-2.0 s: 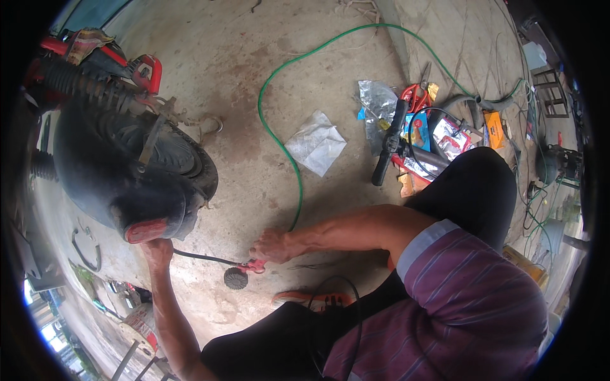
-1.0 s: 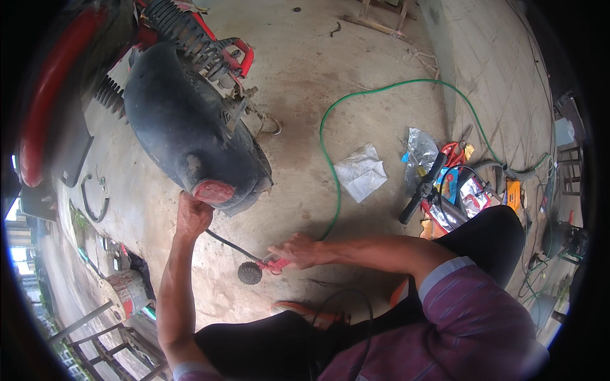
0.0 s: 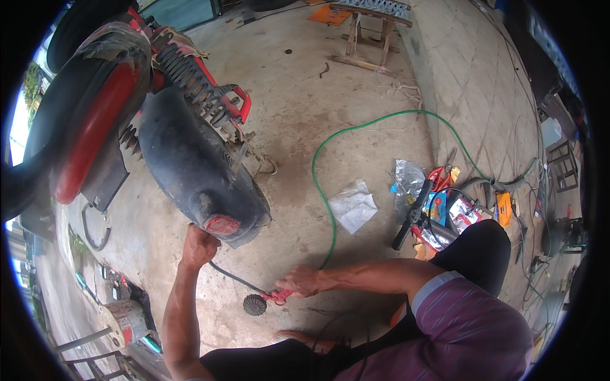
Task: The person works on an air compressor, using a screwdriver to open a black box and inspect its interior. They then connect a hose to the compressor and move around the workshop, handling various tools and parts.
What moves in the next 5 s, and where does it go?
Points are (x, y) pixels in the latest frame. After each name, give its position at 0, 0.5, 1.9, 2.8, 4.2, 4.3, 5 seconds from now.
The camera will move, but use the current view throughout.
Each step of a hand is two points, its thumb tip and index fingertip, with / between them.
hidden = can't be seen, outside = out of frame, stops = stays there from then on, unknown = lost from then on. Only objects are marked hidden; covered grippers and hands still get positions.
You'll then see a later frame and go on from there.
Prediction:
red tire inflator gun with gauge and hose: (279, 296) (286, 285) (250, 261) stops
left hand: (213, 237)/(223, 228) (218, 230)/(223, 222) (249, 261)/(254, 246) (251, 261)/(253, 259) (234, 330)/(229, 317) (235, 371)/(234, 356) outside
right hand: (294, 295)/(278, 283) (301, 286)/(284, 273) (273, 255)/(275, 255) (275, 264)/(287, 268) (342, 288)/(349, 283) (342, 303)/(351, 298) outside

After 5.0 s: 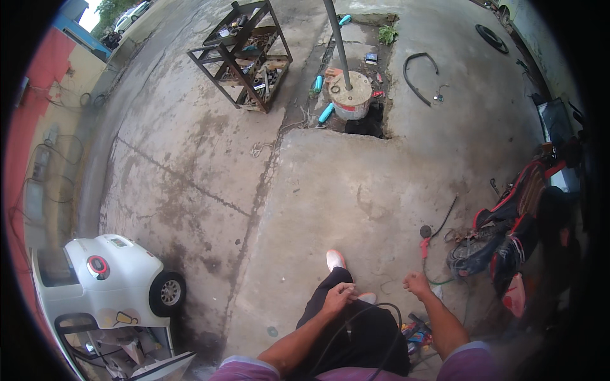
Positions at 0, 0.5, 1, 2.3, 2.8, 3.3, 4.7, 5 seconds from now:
small metal valve tool: hidden hidden hidden hidden hidden hidden (246, 110) (224, 133)
left hand: (351, 288)/(354, 287) (278, 273)/(282, 271) (234, 237)/(238, 236) (217, 142)/(221, 144) (219, 134)/(224, 135) (217, 134)/(223, 135) (217, 140)/(220, 138) (211, 146)/(213, 145)
right hand: (406, 278)/(404, 280) (388, 288)/(388, 290) (320, 216)/(323, 220) (246, 101)/(249, 98) (261, 99)/(260, 96) (254, 101)/(255, 99) (244, 108)/(246, 109) (221, 132)/(224, 132)

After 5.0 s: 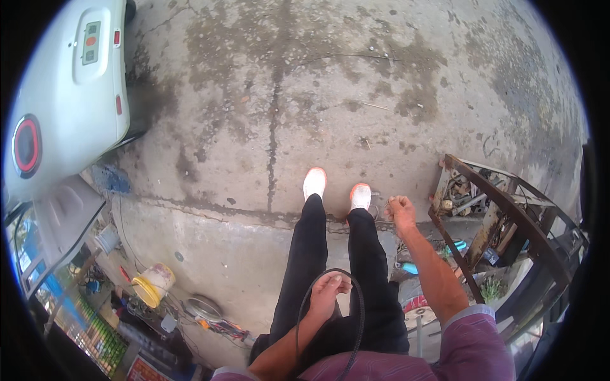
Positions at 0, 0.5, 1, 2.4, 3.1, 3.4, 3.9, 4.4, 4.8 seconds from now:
small metal valve tool: (389, 208) (387, 193) (316, 272) (278, 353) (292, 355) stops
left hand: (338, 278)/(344, 272) (327, 301)/(330, 292) (321, 330)/(322, 323) (292, 357)/(291, 356) stops
right hand: (392, 197)/(392, 201) (378, 179)/(381, 182) (300, 268)/(305, 268) (278, 355)/(277, 352) (289, 356)/(287, 357) (288, 357)/(287, 358) (288, 357)/(287, 358) (288, 356)/(286, 357) (288, 352)/(288, 353)

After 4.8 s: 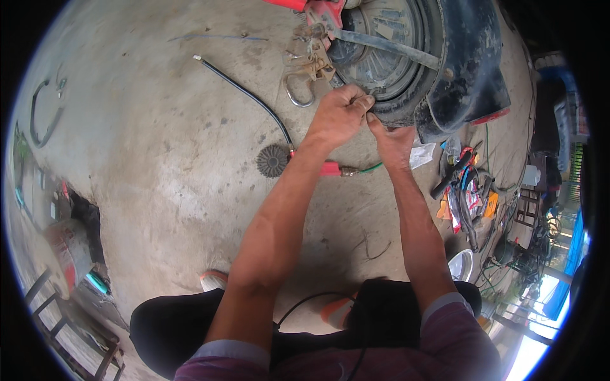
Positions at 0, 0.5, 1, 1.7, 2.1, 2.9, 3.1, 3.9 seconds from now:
left hand: (370, 99)/(368, 108) (365, 84)/(365, 95) (373, 95)/(367, 97) (366, 91)/(362, 89) (367, 93)/(363, 101) (365, 91)/(365, 105) (369, 92)/(365, 104) (368, 95)/(357, 100)
right hand: (369, 116)/(376, 103) (366, 115)/(372, 104) (362, 118)/(366, 109) (362, 121)/(366, 112) (361, 120)/(366, 106) stops

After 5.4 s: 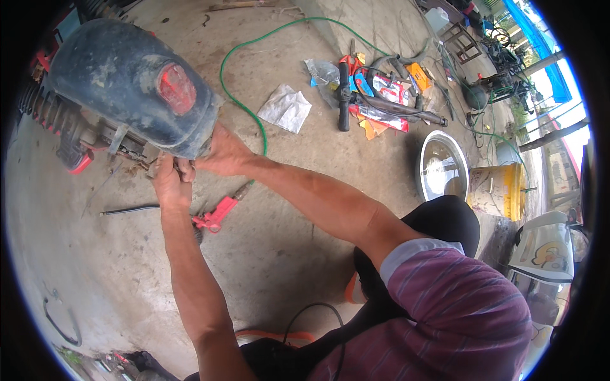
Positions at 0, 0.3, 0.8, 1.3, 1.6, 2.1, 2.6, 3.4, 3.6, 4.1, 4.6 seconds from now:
right hand: (191, 165)/(196, 119) (196, 162)/(196, 126) (192, 155)/(190, 134) (187, 149)/(188, 131) (190, 145)/(189, 127) (191, 146)/(192, 132) (191, 144)/(190, 131) (193, 146)/(192, 123) (190, 145)/(192, 122) (188, 143)/(185, 115) (189, 141)/(194, 126)

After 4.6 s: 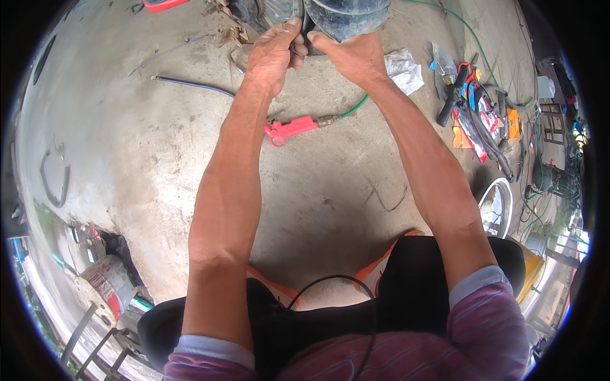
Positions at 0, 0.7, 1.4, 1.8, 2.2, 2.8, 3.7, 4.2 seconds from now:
left hand: (295, 22)/(300, 39) (249, 59)/(260, 77) (277, 83)/(269, 73) (259, 88)/(257, 69) (307, 196)/(310, 190) (509, 363)/(504, 347) unknown
right hand: (313, 37)/(324, 28) (321, 36)/(334, 26) (313, 41)/(329, 28) (307, 42)/(320, 22) (349, 109)/(357, 94) (513, 274)/(508, 282) (576, 235)/(575, 241) unknown

